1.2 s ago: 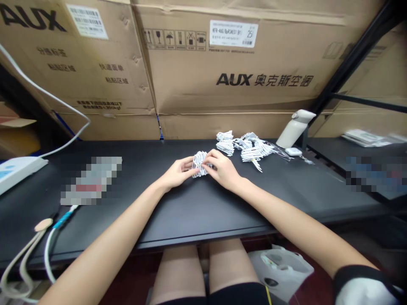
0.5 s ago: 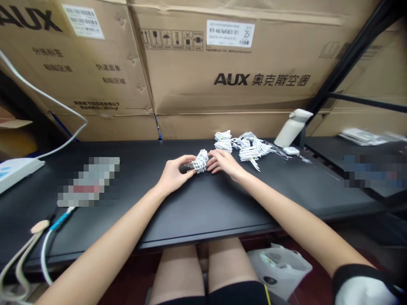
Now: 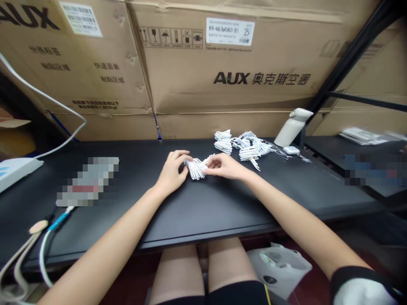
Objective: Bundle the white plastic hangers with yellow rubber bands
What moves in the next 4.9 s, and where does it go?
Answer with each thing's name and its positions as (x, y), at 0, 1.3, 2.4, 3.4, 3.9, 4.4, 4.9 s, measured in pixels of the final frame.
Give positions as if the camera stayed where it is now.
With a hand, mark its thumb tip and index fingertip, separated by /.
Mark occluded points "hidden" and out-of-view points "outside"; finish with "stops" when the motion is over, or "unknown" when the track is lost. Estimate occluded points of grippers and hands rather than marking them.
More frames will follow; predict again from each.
bundle of white plastic hangers: (197, 169) (204, 173) (200, 174) (197, 156) (239, 124) (240, 131) (240, 133)
left hand: (185, 166)/(193, 163) (199, 171)/(199, 169) (194, 171)/(197, 166) (192, 162)/(193, 168) (191, 160)/(190, 164) stops
right hand: (203, 173)/(209, 171) (206, 165)/(208, 167) (215, 169)/(204, 169) (205, 158)/(206, 165) (246, 131)/(239, 134) (245, 133)/(242, 138) (247, 133)/(242, 139)

